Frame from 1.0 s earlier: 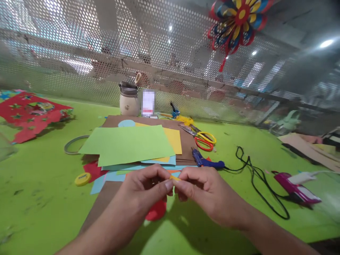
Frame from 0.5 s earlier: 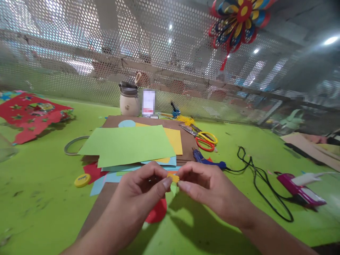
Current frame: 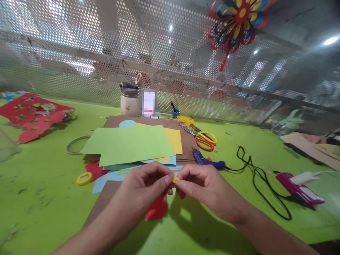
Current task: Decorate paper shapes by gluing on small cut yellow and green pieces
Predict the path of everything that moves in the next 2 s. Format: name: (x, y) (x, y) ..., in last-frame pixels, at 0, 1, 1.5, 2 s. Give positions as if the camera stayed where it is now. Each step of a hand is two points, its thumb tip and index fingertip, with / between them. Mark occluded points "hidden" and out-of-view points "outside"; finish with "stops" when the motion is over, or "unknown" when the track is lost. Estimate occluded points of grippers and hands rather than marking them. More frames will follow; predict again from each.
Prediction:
red paper oval with star: (156, 208) (156, 208) (156, 208) (150, 217)
short yellow paper strip: (175, 181) (173, 179) (155, 159) hidden
left hand: (179, 176)/(176, 184) (178, 172)/(174, 181) (157, 157)/(151, 158) (142, 231)/(148, 232)
right hand: (174, 183)/(177, 190) (173, 175)/(174, 181) (167, 198)/(164, 191) (169, 242)/(157, 234)

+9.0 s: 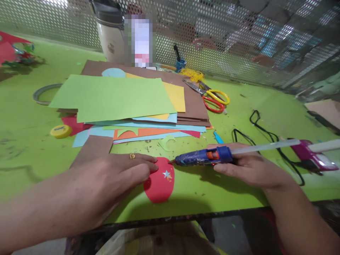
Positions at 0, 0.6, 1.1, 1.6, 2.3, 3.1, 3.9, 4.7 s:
blue hot glue gun: (207, 157) (217, 143) (238, 133) (198, 114) stops
short yellow paper strip: hidden hidden (149, 165) (156, 153) (164, 160) (172, 165) (170, 160) (159, 155)
right hand: (211, 170)/(205, 167) (220, 156)/(215, 142) (245, 140)/(238, 130) (202, 119)/(200, 112) (165, 155)/(170, 161) (174, 163)/(179, 166) (168, 156)/(175, 161) (159, 144)/(163, 160)

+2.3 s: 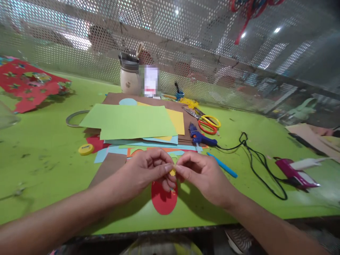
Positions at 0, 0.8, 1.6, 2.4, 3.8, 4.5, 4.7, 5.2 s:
short yellow paper strip: (173, 171) (177, 178) (176, 174) (170, 168) (174, 176) stops
small yellow paper triangle: hidden (159, 184) hidden (163, 178) hidden hidden hidden hidden
left hand: (178, 166)/(173, 172) (161, 178)/(162, 185) (162, 180)/(166, 190) (176, 174)/(167, 182) (158, 191)/(170, 197) (156, 195)/(168, 198) unknown
right hand: (174, 167)/(178, 173) (179, 177)/(183, 180) (174, 171)/(180, 175) (171, 159)/(172, 172) (178, 175)/(180, 181) (181, 174)/(181, 180) stops

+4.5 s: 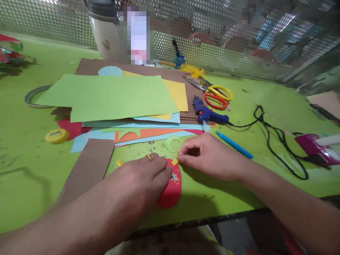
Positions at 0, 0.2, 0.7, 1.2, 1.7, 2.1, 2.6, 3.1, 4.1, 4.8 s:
right hand: (182, 160)/(184, 167) (182, 159)/(183, 166) (184, 159)/(184, 167) (184, 159)/(183, 167) (184, 158)/(184, 167) (185, 159)/(185, 167) (185, 159)/(184, 167) (188, 160)/(180, 162) (191, 176)/(178, 177) (192, 171)/(179, 172)

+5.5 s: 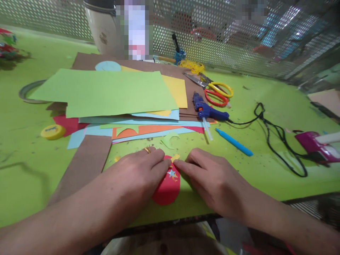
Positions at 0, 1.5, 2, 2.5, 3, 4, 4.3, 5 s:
small yellow paper triangle: hidden (154, 154) (154, 146) (152, 143) (151, 140) (148, 143) stops
tiny yellow paper piece: hidden (161, 143) (163, 134) (171, 138) (172, 140) (166, 140) (163, 144) (147, 138)
left hand: (155, 176)/(166, 182) (170, 150)/(172, 151) (155, 146)/(161, 148) (159, 143)/(154, 148) (150, 127)/(154, 136) (153, 137)/(155, 136) (167, 150)/(169, 142) (160, 147)/(150, 145)
right hand: (192, 172)/(176, 170) (165, 138)/(165, 142) (165, 135)/(170, 137) (173, 139)/(178, 141) (176, 140)/(180, 143) (167, 138)/(171, 141) (164, 148)/(166, 148) (212, 102)/(219, 114)

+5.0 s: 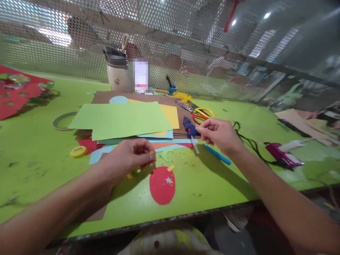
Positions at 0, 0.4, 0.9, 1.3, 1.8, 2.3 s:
blue hot glue gun: (191, 130) (191, 130) (202, 119) (202, 145) (188, 162) (190, 167)
left hand: (161, 158)/(154, 158) (151, 155)/(153, 152) (150, 179)/(155, 182) (146, 189)/(160, 186) (137, 202)/(158, 192) (140, 205)/(159, 191)
right hand: (195, 126)/(201, 133) (194, 129)/(193, 124) (204, 128)/(201, 118) (205, 154)/(196, 153) (191, 173)/(183, 172) (194, 177)/(187, 174)

